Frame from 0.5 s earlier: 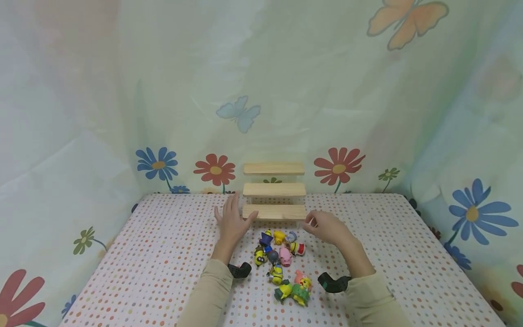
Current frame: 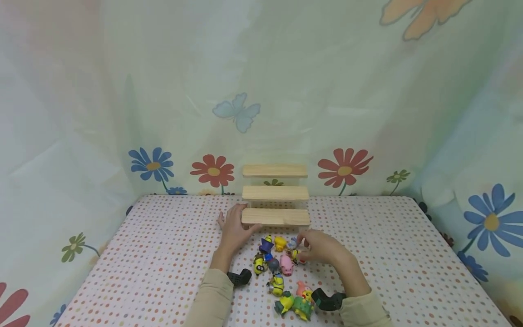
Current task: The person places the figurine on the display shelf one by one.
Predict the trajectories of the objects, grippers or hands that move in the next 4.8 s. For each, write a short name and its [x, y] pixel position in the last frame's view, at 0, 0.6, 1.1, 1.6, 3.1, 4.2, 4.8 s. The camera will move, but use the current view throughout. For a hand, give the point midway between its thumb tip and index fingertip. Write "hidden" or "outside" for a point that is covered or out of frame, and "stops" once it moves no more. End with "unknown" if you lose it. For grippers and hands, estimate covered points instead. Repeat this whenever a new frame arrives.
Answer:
yellow minion figurine in red and white outfit: [296, 256] [298, 255] [300, 253] [302, 240] [307, 209] stops
right hand: [308, 253] [305, 260] [306, 258] [307, 234] [316, 207] [312, 211] [319, 225]

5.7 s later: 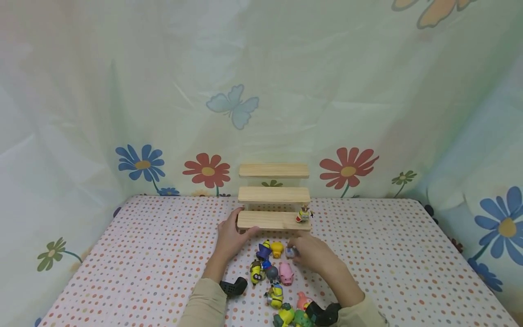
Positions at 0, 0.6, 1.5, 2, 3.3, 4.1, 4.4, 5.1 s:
small light blue figurine: [291, 252] [296, 241] [297, 218] [312, 194] [307, 193] stops
right hand: [302, 256] [303, 245] [307, 217] [322, 194] [321, 195] [329, 189] [305, 207] [285, 253]

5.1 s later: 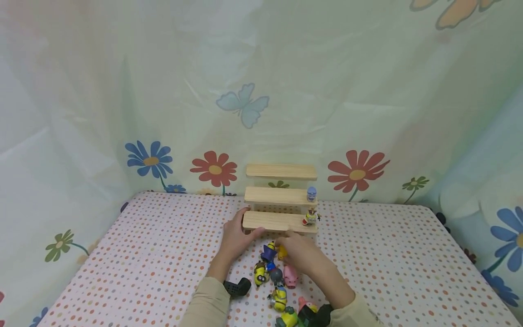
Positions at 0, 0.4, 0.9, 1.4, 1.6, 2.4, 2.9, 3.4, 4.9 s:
yellow duck figurine: [282, 252] [281, 252] [288, 225] [305, 207] [300, 210] [295, 217] [296, 218] stops
right hand: [290, 255] [289, 255] [294, 229] [311, 208] [310, 211] [303, 218] [305, 219] [305, 220] [278, 246]

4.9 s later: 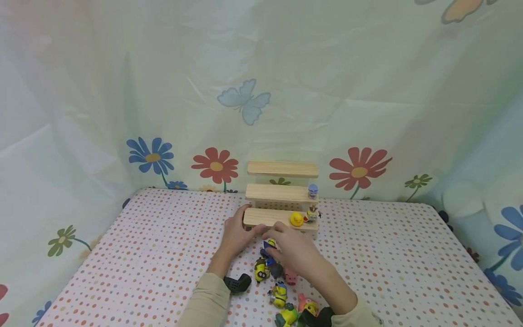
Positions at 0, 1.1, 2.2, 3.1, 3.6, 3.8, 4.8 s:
yellow minion figurine with purple cape: [268, 249] [269, 255] [288, 215] [315, 185] [303, 190] stops
right hand: [278, 243] [282, 253] [302, 216] [331, 185] [315, 191] stops

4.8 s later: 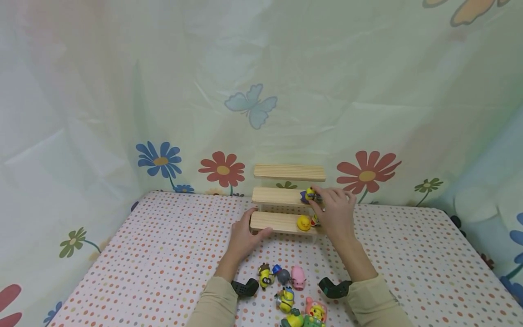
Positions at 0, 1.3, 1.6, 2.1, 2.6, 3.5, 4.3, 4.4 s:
yellow minion figurine in brown outfit: [265, 276] [265, 276] [265, 276] [263, 277] [266, 270] [289, 228] [302, 211] [305, 207]
right hand: [322, 194] [323, 205] [279, 260] [270, 280] [271, 269] [293, 227] [307, 211] [310, 209]

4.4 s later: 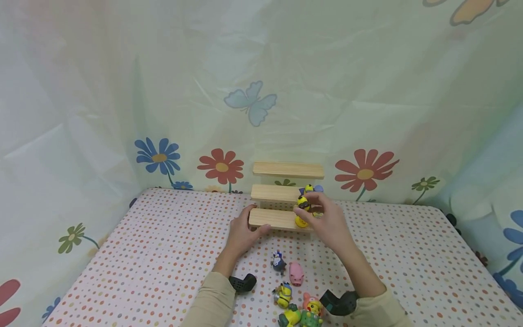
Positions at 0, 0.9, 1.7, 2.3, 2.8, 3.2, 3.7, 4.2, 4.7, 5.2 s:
yellow minion figurine in brown outfit: [303, 204] [293, 215] stops
gray penguin figurine with blue hat: [279, 263] [279, 263] [279, 263] [279, 263] [279, 263] [279, 263] [279, 263] [279, 263] [273, 260] [278, 239]
right hand: [309, 206] [301, 216] [300, 217] [303, 216] [303, 214] [303, 214] [276, 253] [279, 261] [280, 260] [282, 241]

